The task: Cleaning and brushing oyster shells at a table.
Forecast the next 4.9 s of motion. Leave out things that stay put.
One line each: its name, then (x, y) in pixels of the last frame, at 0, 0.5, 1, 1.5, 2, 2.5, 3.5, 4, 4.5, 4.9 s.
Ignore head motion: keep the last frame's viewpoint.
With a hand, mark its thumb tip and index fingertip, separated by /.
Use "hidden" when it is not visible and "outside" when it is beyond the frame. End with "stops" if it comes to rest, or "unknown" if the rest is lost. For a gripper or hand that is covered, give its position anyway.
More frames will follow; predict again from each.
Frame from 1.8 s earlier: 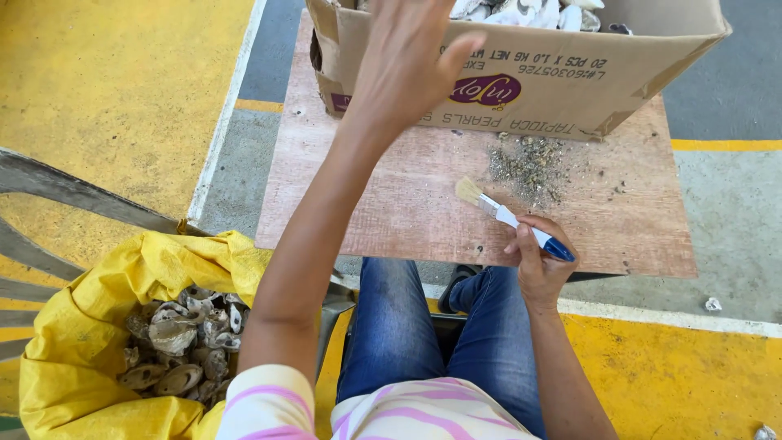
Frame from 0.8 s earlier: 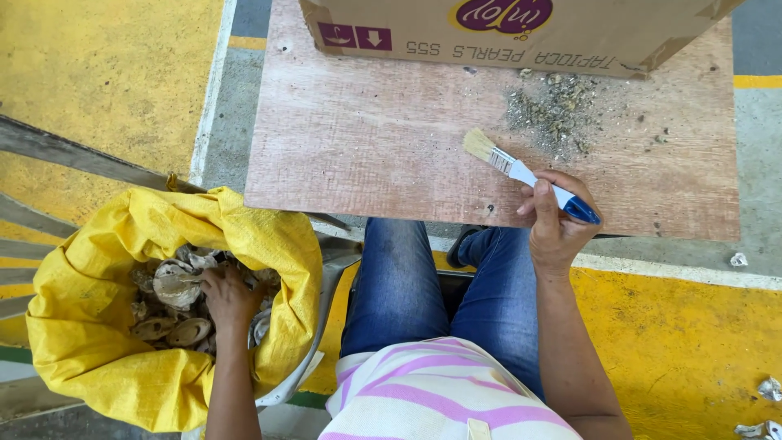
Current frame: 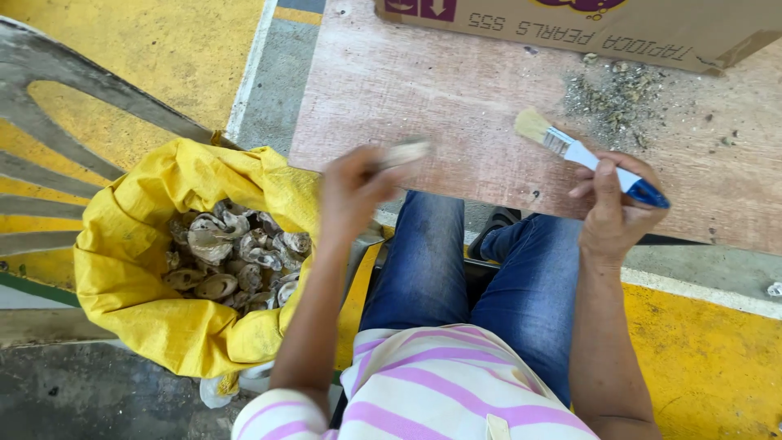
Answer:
paintbrush with blue and white handle: (586, 156) (581, 143) (606, 150) (600, 135) (529, 128) (550, 159) (546, 145) (614, 116) (565, 151) (585, 156)
small white oyster shell with dark spot: (404, 153) (465, 142) (481, 146) (480, 153) (507, 161) (479, 128) (482, 123) (484, 122) (489, 139) (482, 138)
left hand: (395, 172)/(392, 168) (458, 155)/(451, 155) (477, 174)/(482, 150) (474, 144)/(472, 128) (499, 154)/(497, 128) (481, 148)/(469, 126) (477, 147)/(462, 127) (476, 142)/(464, 121) (467, 138)/(478, 138) (459, 143)/(463, 114)
right hand: (608, 163)/(605, 162) (589, 150)/(584, 148) (638, 156)/(630, 159) (595, 157)/(606, 152) (512, 149)/(536, 133) (580, 160)/(575, 158) (559, 151)/(560, 139) (598, 132)/(599, 124) (590, 147)/(588, 144) (584, 160)/(585, 154)

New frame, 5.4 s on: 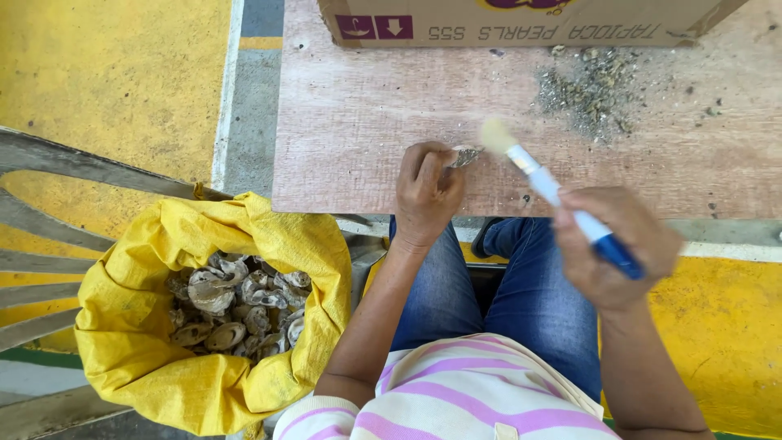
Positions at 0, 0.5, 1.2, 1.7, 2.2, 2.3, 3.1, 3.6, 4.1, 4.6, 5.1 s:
paintbrush with blue and white handle: (552, 192) (551, 183) (551, 160) (549, 160) (550, 160) (548, 161) (551, 165) (559, 165) (565, 165) (529, 158) (534, 167)
small white oyster shell with dark spot: (462, 156) (463, 152) outside hidden hidden hidden hidden hidden hidden hidden hidden
jagged white oyster shell: hidden hidden hidden hidden hidden hidden hidden (206, 279) (389, 182) (467, 129) (460, 123)
left hand: (446, 167)/(449, 155) (449, 164)/(453, 152) outside outside (262, 300)/(221, 278) (266, 296)/(232, 285) (239, 293)/(211, 283) (229, 286)/(219, 280) (372, 187)/(371, 168) (449, 137)/(439, 110) (446, 134)/(441, 117)
right hand: (561, 197)/(569, 194) (543, 200)/(546, 193) (570, 165)/(568, 156) (562, 170)/(562, 156) (565, 167)/(564, 157) (562, 169)/(561, 158) (566, 172)/(567, 161) (572, 173)/(573, 162) (576, 174)/(578, 163) (533, 171)/(534, 165) (525, 173)/(528, 169)

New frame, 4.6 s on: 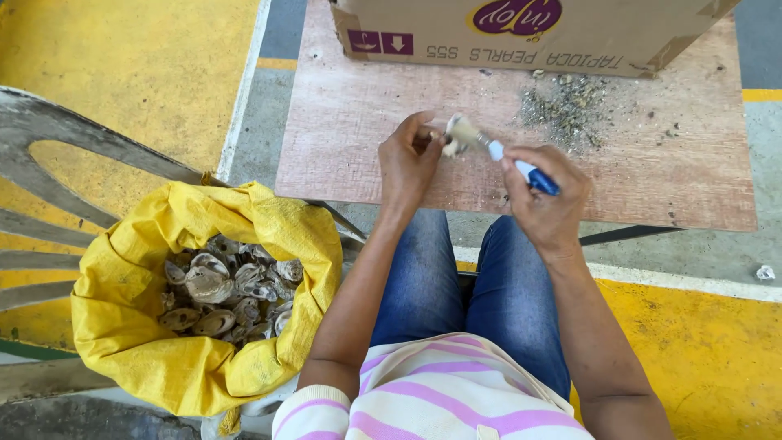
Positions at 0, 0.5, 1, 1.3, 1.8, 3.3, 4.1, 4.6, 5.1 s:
paintbrush with blue and white handle: (503, 154) (505, 158) (482, 171) (488, 170) (476, 153) (538, 139) (535, 133) (519, 143) (569, 122)
jagged white oyster shell: (455, 134) (447, 127) (451, 127) (449, 129) (447, 126) (437, 139) (437, 134) (439, 124) (449, 124)
left hand: (438, 141)/(430, 116) (435, 137)/(432, 121) (432, 136)/(430, 123) (432, 138)/(429, 125) (433, 138)/(433, 130) (418, 145)/(421, 134) (422, 144)/(424, 126) (418, 140)/(425, 120) (439, 130)/(444, 123)
right hand: (507, 166)/(508, 160) (498, 163)/(500, 160) (483, 170)/(483, 166) (488, 168)/(489, 165) (479, 163)/(480, 154) (551, 139)/(546, 137) (549, 140)/(550, 132) (530, 148)/(529, 140) (583, 128)/(580, 124)

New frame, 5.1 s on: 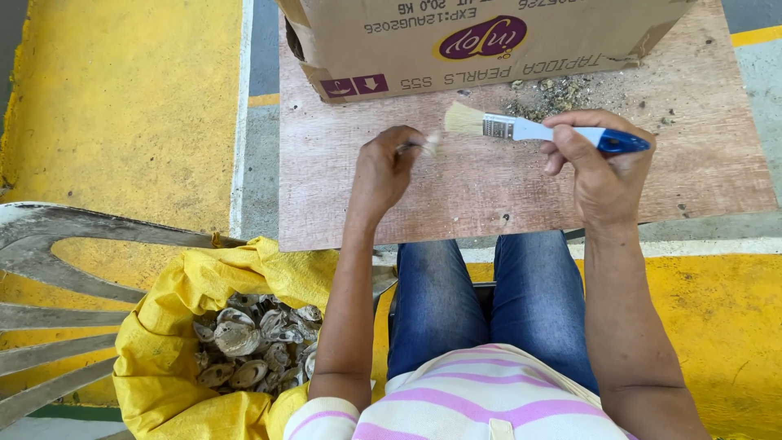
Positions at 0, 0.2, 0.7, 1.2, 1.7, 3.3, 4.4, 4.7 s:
paintbrush with blue and white handle: (540, 131) (546, 133) (515, 161) (557, 151) (503, 176) (506, 160) (504, 171) (506, 170)
jagged white oyster shell: (426, 144) (421, 150) (428, 157) (444, 176) (449, 181) hidden hidden hidden
left hand: (417, 152)/(421, 144) (414, 158)/(418, 150) (429, 163)/(428, 160) (444, 192)/(449, 183) (442, 200)/(453, 192) outside (302, 335)/(276, 318) (256, 329)/(258, 329)
right hand: (554, 134)/(551, 130) (573, 131)/(567, 127) (539, 155)/(536, 152) (563, 148)/(561, 147) (514, 163)/(514, 160) (517, 158)/(514, 153) (515, 173)/(512, 166) (516, 171)/(514, 163)

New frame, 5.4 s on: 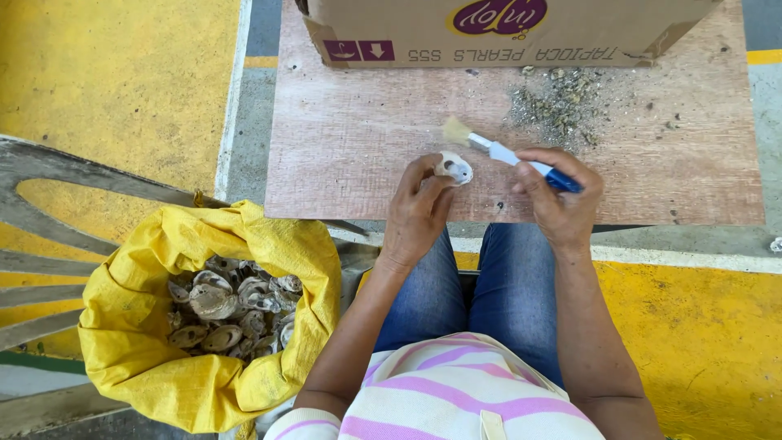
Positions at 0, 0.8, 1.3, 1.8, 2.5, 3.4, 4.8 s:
paintbrush with blue and white handle: (510, 155) (494, 155) (516, 150) (554, 133) (527, 143) (550, 142) (516, 139)
round cupped oyster shell: (453, 169) (443, 156) (454, 155) (458, 157) (462, 157) (453, 144) (449, 144)
left hand: (454, 191)/(450, 181) (459, 176)/(426, 128) (455, 175)/(425, 126) (456, 177)/(429, 132) (459, 177)/(431, 133) (446, 143)/(445, 142) (442, 144)/(441, 142)
right hand: (522, 167)/(522, 157) (495, 179)/(498, 164) (552, 131)/(546, 133) (571, 121)/(564, 127) (554, 127)/(548, 131) (559, 140)/(556, 138) (535, 135)/(532, 135)

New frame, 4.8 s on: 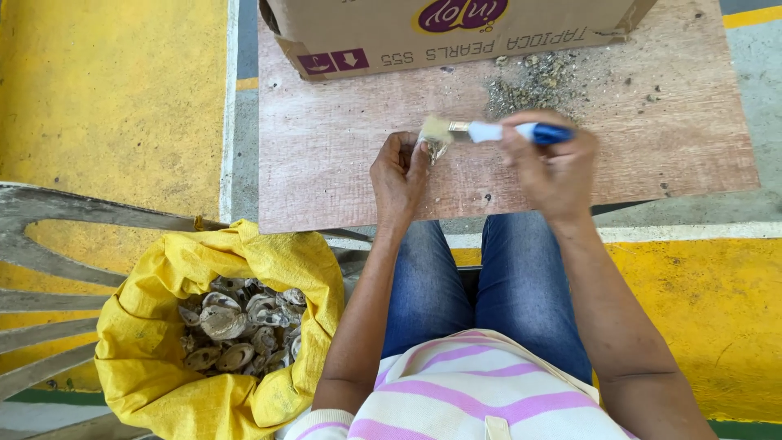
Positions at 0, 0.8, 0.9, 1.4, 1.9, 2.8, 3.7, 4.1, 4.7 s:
paintbrush with blue and white handle: (494, 132) (485, 149) (508, 147) (518, 125) (501, 133) (541, 119) (529, 133) stops
left hand: (424, 144)/(424, 143) (435, 157)/(425, 157) (436, 157)/(425, 158) (429, 167)/(425, 157) (435, 169)/(410, 134) outside (196, 317)/(192, 317) (266, 314)/(209, 306) (233, 326)/(218, 320)
right hand: (512, 126)/(510, 126) (515, 140)/(510, 139) (521, 139)/(518, 139) (527, 127)/(524, 125) (511, 140)/(510, 133) (567, 117)/(563, 113) (554, 132)/(550, 126) (548, 130)/(545, 127) (546, 130)/(545, 126)

